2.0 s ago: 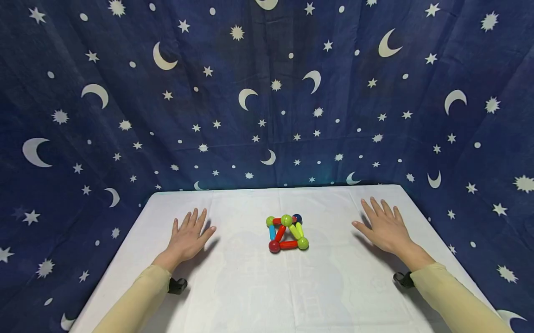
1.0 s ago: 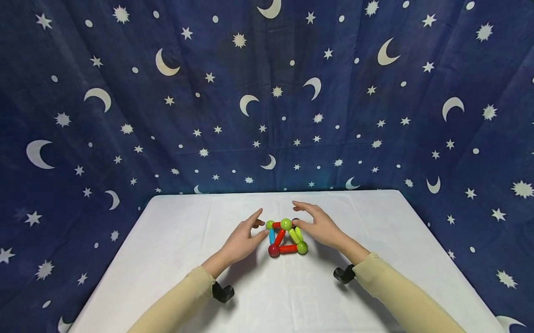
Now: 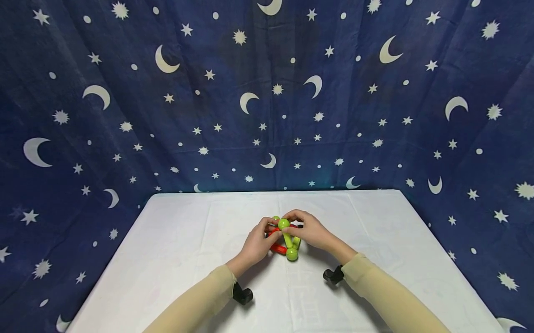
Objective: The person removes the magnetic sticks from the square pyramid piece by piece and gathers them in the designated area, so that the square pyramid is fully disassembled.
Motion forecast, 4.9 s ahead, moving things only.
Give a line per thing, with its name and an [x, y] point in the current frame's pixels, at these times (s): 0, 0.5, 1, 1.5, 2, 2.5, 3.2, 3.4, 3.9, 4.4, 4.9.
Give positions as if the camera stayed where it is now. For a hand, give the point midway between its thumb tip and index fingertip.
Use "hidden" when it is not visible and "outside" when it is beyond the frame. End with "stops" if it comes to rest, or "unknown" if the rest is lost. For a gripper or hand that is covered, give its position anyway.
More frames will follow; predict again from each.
red magnetic stick: [274, 230] [271, 230] [271, 230] [262, 228] [266, 219] [272, 213] stops
lime green magnetic stick: [288, 240] [283, 239] [283, 240] [283, 240] [279, 236] [270, 234] [271, 231] [270, 231] [270, 231] [268, 230] [259, 231]
left hand: [282, 229] [279, 230] [278, 229] [264, 226] [271, 238] [271, 232] [277, 231] [276, 231] [276, 231] [275, 230] [261, 228]

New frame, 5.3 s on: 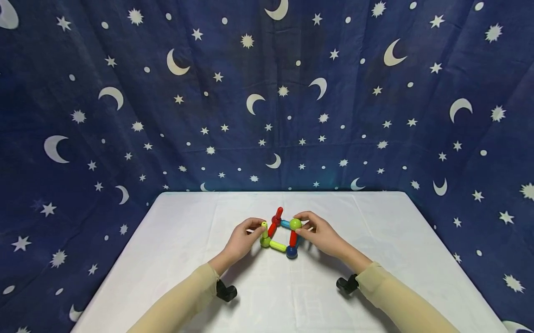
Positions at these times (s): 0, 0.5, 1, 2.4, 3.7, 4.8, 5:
magnetic stick and ball frame: [282, 237] [282, 236] [276, 229] [277, 224] stops
green magnetic ball: [295, 224] [293, 223] [284, 222] [283, 222] [303, 215] stops
red magnetic stick: [279, 213] [280, 212] [285, 207] stops
lime green magnetic stick: [264, 229] [266, 234] [263, 214] [265, 207] stops
left hand: [266, 225] [277, 233] [279, 237] [280, 229] [282, 224] [303, 220] [303, 220]
right hand: [296, 226] [293, 224] [284, 224] [283, 224] [304, 215] stops

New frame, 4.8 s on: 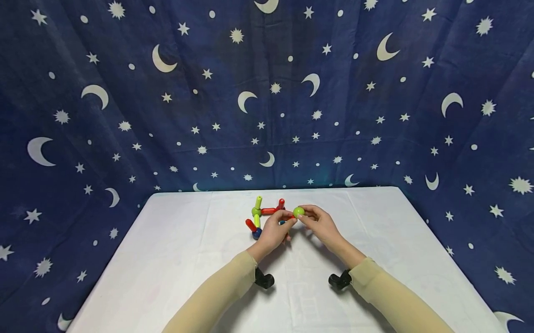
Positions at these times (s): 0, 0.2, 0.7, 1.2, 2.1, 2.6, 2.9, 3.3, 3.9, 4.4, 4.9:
green magnetic ball: [299, 212] [299, 212] [306, 205] [328, 199] [325, 213] stops
left hand: [298, 218] [298, 218] [299, 220] [286, 233] stops
right hand: [300, 212] [300, 213] [308, 206] [330, 199] [327, 214] [326, 212] [325, 211] [326, 204] [291, 225] stops

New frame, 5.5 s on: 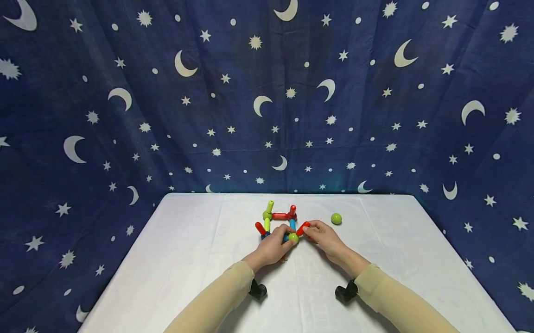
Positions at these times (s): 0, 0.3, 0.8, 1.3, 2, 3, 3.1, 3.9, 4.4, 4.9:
red magnetic stick: [303, 228] [302, 229] [312, 229] [338, 234] stops
red magnetic stick: [293, 209] [293, 209] [293, 209] [293, 208] [293, 209] [295, 227] [295, 228] [300, 225] stops
lime green magnetic stick: [270, 206] [270, 206] [270, 206] [270, 205] [270, 205] [280, 210] [280, 210] [290, 210] stops
left hand: [297, 238] [297, 239] [297, 238] [297, 239] [297, 239] [285, 252] [282, 252] [295, 238] stops
right hand: [305, 230] [305, 230] [315, 228] [341, 233] [344, 235] [295, 228] [295, 229] [302, 225] stops

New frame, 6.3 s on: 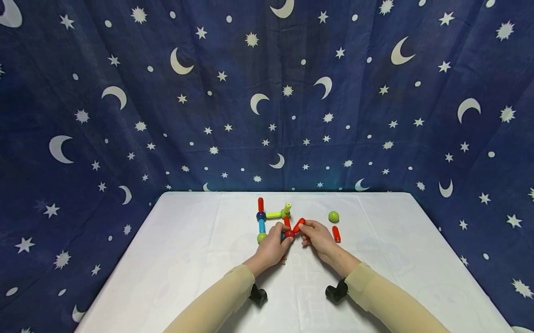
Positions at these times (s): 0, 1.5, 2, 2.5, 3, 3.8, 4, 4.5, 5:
red magnetic stick: [299, 226] [346, 233] stops
left hand: [293, 236] [293, 236] [293, 236] [293, 236] [293, 237] [292, 237] [292, 240] [292, 240] [285, 249]
right hand: [302, 226] [350, 233] [350, 234] [351, 231] [352, 219] [296, 210] [290, 209] [291, 211] [295, 213]

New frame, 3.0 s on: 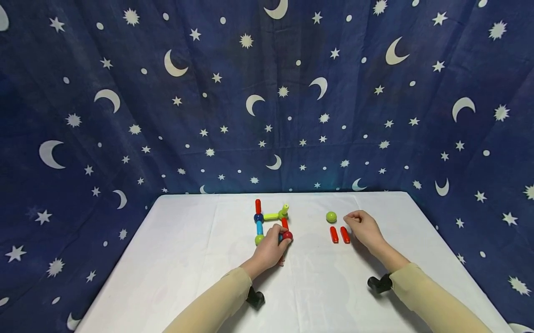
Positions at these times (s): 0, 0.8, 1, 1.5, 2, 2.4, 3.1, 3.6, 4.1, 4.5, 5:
magnetic stick and ball frame: [272, 228] [272, 227] [273, 228] [274, 229] [270, 232] [262, 231] [256, 229] stops
lime green magnetic stick: [285, 208] [285, 209] [286, 211] [288, 212] [291, 214] [286, 223] [280, 224] [279, 224] [280, 224] [293, 214] [353, 216]
left hand: [291, 238] [289, 239] [289, 241] [290, 242] [282, 250] [261, 250] [276, 236] stops
right hand: [349, 219] [293, 211] [287, 210] [288, 212] [292, 214] [288, 222] [282, 225] [281, 225] [282, 225] [295, 214] [356, 215]

